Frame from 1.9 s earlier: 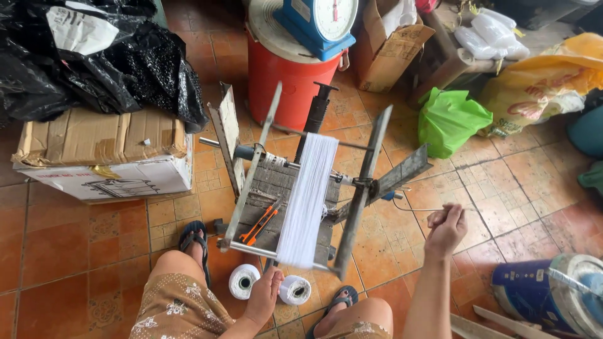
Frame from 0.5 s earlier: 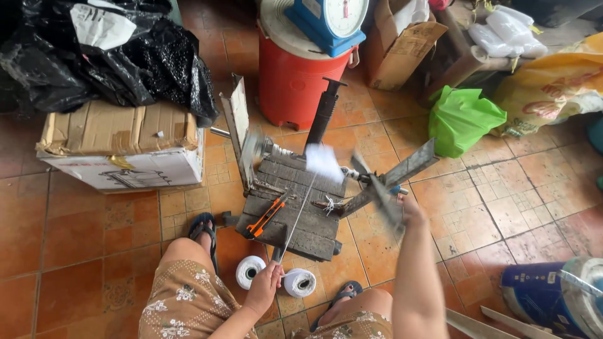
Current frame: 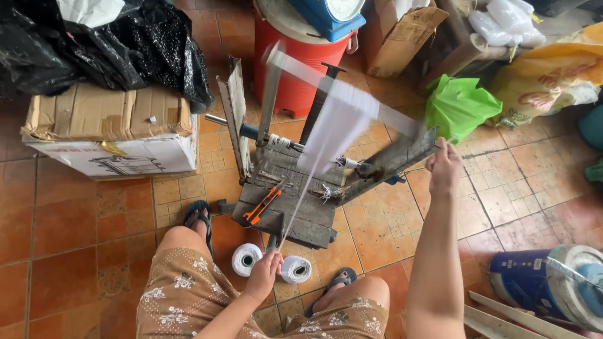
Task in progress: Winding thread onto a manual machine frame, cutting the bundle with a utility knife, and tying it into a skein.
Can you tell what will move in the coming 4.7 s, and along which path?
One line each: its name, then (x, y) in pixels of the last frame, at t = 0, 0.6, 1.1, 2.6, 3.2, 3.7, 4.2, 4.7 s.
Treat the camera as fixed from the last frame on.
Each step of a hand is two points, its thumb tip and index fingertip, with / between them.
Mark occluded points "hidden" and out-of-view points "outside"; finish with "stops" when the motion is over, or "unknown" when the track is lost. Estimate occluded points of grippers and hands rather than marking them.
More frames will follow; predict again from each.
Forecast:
metal winding frame with crank: (330, 137) (326, 133) (326, 142) (309, 170) (309, 170) (312, 172) (310, 162) (320, 154)
bundle of white thread: (337, 127) (339, 123) (338, 138) (315, 183) (318, 184) (319, 183) (314, 176) (322, 159)
right hand: (438, 148)/(432, 154) (432, 151)/(429, 153) (433, 155)/(426, 157) (443, 195)/(433, 201) (441, 194)/(429, 197) (445, 206)/(431, 208) (426, 203)/(423, 211) (426, 189)/(419, 188)

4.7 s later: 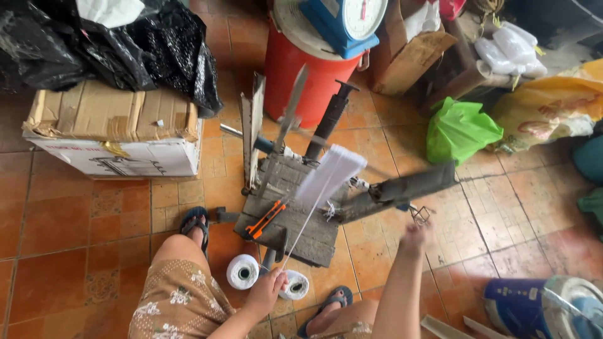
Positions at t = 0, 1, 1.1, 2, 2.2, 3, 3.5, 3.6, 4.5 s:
metal winding frame with crank: (328, 171) (326, 168) (325, 165) (330, 169) (327, 172) (319, 176) (327, 180) (326, 181) (329, 184)
bundle of white thread: (330, 176) (324, 175) (324, 173) (331, 173) (331, 174) (320, 186) (325, 189) (326, 189) (330, 195)
orange and black utility knife: (267, 218) (267, 218) (267, 218) (267, 218) (267, 218) (267, 218) (267, 202) (238, 215) (343, 195)
left hand: (284, 272)/(286, 283) (279, 283)/(272, 269) (279, 278)/(270, 262) (322, 191)/(315, 185) (319, 192)/(317, 185) (254, 256)/(257, 255) (261, 225)/(262, 203) (240, 225)/(235, 214) (332, 197)/(314, 180)
right hand: (433, 215)/(427, 214) (404, 224)/(404, 228) (403, 224)/(402, 227) (335, 191)/(343, 181) (330, 191)/(334, 186) (318, 175)/(307, 174) (339, 172)/(315, 174) (332, 174)/(318, 182) (335, 186)/(323, 188)

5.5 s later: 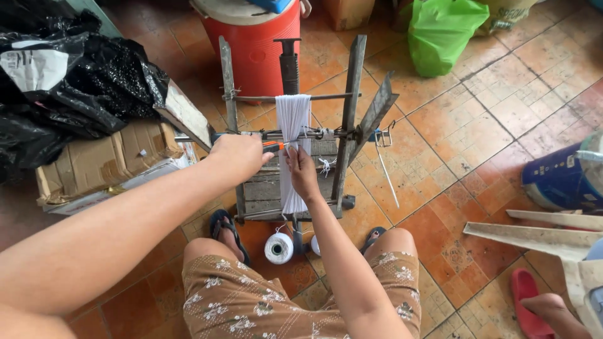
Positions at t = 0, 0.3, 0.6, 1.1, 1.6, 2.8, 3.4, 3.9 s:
bundle of white thread: (294, 153) (292, 148) (291, 151) (287, 148) (289, 152) (291, 154) (293, 198) (283, 266)
orange and black utility knife: (269, 148) (264, 147) (256, 149) (258, 147) (257, 150) (250, 159) (243, 228) (247, 223)
left hand: (269, 155)/(251, 144) (267, 155)/(249, 145) (260, 159)/(241, 148) (260, 159)/(243, 150) (255, 159)/(238, 149) (248, 166)/(229, 160) (253, 228)/(241, 239) (274, 288)/(311, 252)
right hand: (290, 147)/(284, 153) (288, 151)/(283, 155) (286, 150)/(281, 157) (284, 153)/(277, 159) (285, 154)/(278, 163) (278, 167)/(271, 176) (321, 223)/(314, 233) (309, 244)/(300, 260)

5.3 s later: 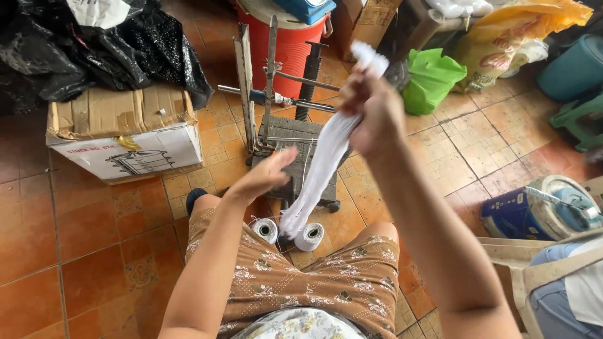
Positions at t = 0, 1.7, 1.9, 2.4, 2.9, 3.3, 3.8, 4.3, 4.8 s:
bundle of white thread: (328, 151) (352, 111) (414, 132) (370, 179) (367, 157) (345, 148) (355, 143) (362, 111) (365, 112)
left hand: (286, 184)/(295, 152) (340, 184)/(345, 166) (314, 175)/(316, 175) (309, 162)/(317, 158) (334, 176)/(339, 157) (355, 150)/(360, 123) (380, 130)/(392, 95) (366, 114)/(366, 89) (369, 128)/(376, 114)

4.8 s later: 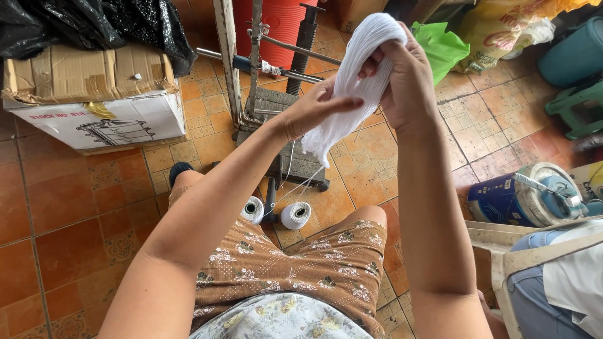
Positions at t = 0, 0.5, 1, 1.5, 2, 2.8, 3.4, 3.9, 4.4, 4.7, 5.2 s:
bundle of white thread: (356, 85) (389, 96) (335, 179) (370, 160) (372, 157) (364, 140) (369, 165) (344, 180) (345, 187) (336, 179) (362, 163)
orange and black utility knife: (259, 143) (259, 143) (259, 143) (259, 143) (259, 143) (272, 168) (305, 199) (306, 195) (289, 197) (277, 193) (254, 156)
left hand: (360, 104)/(369, 88) (358, 153)/(363, 152) (358, 180)/(350, 183) (325, 167)/(328, 188) (287, 159)/(283, 172) (284, 178)/(281, 163) (325, 180)/(333, 155) (324, 179)/(331, 155) (316, 182)/(318, 160) (301, 180)/(309, 164) (248, 144)/(248, 149)
right hand: (375, 36)/(383, 44) (437, 32)/(438, 43) (386, 178)/(334, 168) (386, 145)/(374, 147) (387, 144)/(380, 145) (374, 125)/(367, 131) (385, 151)/(377, 156) (340, 170)/(331, 181) (333, 179)/(335, 170) (318, 170)/(324, 167) (351, 156)/(349, 170)

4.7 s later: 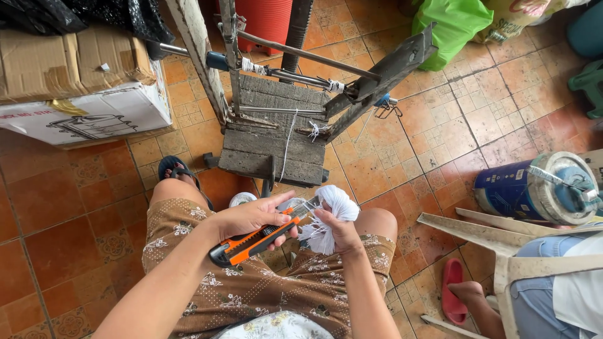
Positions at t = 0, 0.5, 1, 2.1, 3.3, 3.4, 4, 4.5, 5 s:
bundle of white thread: (330, 217) (360, 206) (322, 204) (305, 212) (303, 160) (297, 156) (302, 164) (299, 179) (305, 189)
orange and black utility knife: (259, 238) (243, 161) (251, 141) (251, 141) (251, 141) (252, 142) (273, 151) (266, 162) (256, 148)
left hand: (288, 222)/(299, 194) (236, 147)/(236, 151) (283, 168)/(324, 206) (328, 233)/(320, 237) (264, 130)/(230, 130) (262, 136)/(231, 131) (281, 151)/(274, 147) (268, 170)/(260, 160) (261, 164)/(251, 149)
right hand: (309, 207)/(316, 201) (347, 197)/(345, 212) (308, 203)/(317, 213) (328, 207)/(291, 172) (309, 133)/(310, 136) (301, 127)/(303, 129) (304, 151)/(301, 158) (299, 168)/(300, 173) (307, 167)/(309, 180)

